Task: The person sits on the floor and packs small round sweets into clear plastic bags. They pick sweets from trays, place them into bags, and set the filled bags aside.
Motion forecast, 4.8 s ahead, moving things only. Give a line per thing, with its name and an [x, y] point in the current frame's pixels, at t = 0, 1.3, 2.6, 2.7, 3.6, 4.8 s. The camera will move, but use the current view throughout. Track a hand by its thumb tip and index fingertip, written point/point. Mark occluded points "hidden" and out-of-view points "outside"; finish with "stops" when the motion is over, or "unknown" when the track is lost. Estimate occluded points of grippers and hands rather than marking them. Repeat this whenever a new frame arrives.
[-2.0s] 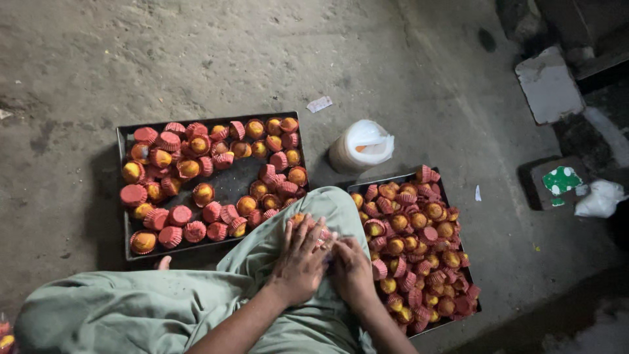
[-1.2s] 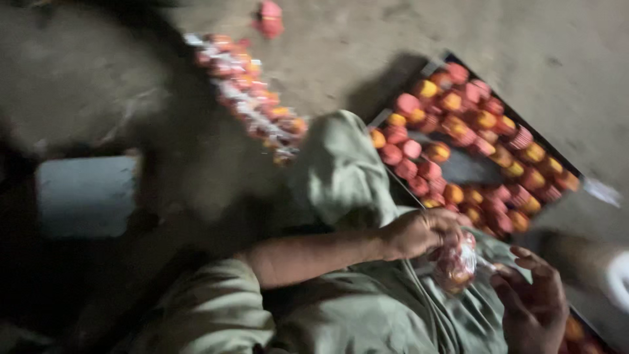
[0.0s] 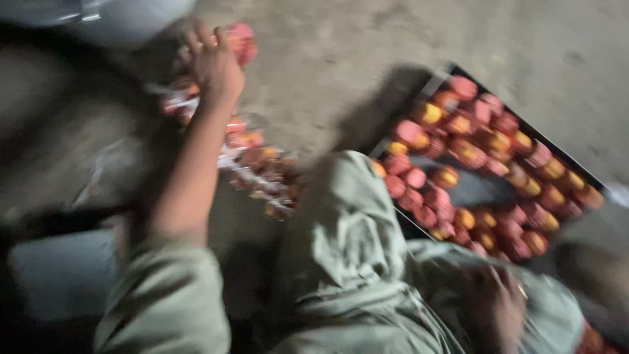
tied clear bag of sweets: [191, 61] [214, 48] stops
clear plastic bag: hidden outside [412, 217] [414, 219] [407, 224] [448, 262]
left hand: [228, 56]/[216, 23] [421, 243]/[427, 227] [406, 171]/[412, 176] [414, 171]/[418, 177] [417, 180]/[415, 184] [464, 248]/[457, 240]
right hand: [465, 275]/[472, 272] outside/[592, 350] [380, 216]/[385, 213] [387, 220]/[391, 217] [393, 231]/[396, 230] [464, 268]/[462, 251]

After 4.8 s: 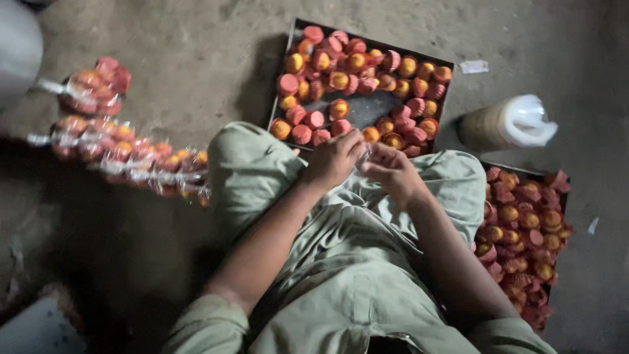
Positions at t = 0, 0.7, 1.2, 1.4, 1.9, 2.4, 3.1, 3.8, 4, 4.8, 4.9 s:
clear plastic bag: [360, 165] [369, 160] [347, 171] [348, 163] [374, 175] [365, 173] [301, 80] [293, 69] [348, 90] [357, 98] [357, 98]
sweets in red paper cups: hidden hidden hidden hidden hidden [410, 149] [401, 142] [374, 106] [387, 120] [377, 130] [377, 129]
sweet in red paper cup: [302, 134] [302, 134] [302, 134] [302, 134] [302, 134] [302, 134] [304, 132] [307, 130] [345, 141] [354, 141] [352, 142]
left hand: [363, 146]/[357, 143] [319, 127]/[312, 132] [369, 172]/[365, 163] [339, 158]/[330, 160] [365, 167]/[374, 155] [372, 177]/[384, 168] [325, 121]/[317, 111] [312, 115]/[314, 98] [345, 134]/[349, 123] [357, 134]/[362, 124] [355, 132]/[361, 122]
right hand: [372, 162]/[366, 151] [417, 154]/[426, 142] [377, 165]/[370, 169] [380, 166]/[381, 164] [394, 181]/[399, 170] [374, 203]/[373, 178] [406, 133]/[412, 122] [359, 109]/[370, 97] [379, 128]/[397, 120] [373, 145]/[383, 126] [369, 145]/[382, 125]

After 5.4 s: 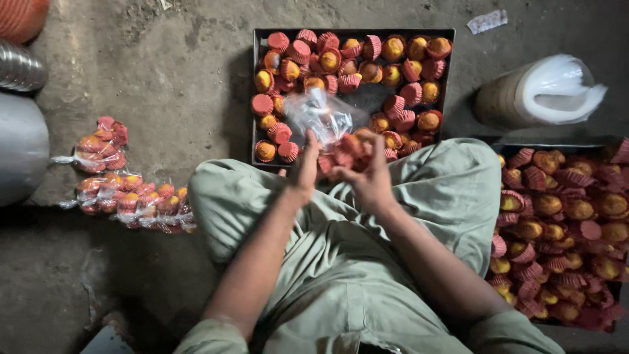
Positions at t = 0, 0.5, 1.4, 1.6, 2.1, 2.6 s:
clear plastic bag: [320, 116] [344, 181] [332, 169] [329, 166] [237, 105] [239, 106]
sweets in red paper cups: [351, 150] [348, 182] [324, 173] [320, 171] [232, 101] [231, 99]
sweet in red paper cup: [329, 163] hidden hidden hidden [228, 108] [232, 107]
yellow sweets in red cups: [349, 80] [349, 80] [349, 80] [349, 80] [329, 61] [322, 49]
left hand: [308, 130]/[328, 127] [333, 170]/[357, 157] [345, 184]/[356, 176] [307, 157]/[322, 144] [221, 118]/[210, 89] [225, 123]/[209, 90]
right hand: [336, 166]/[364, 133] [362, 191]/[346, 170] [328, 189]/[323, 184] [354, 180]/[353, 177] [326, 72]/[330, 58] [310, 56]/[324, 38]

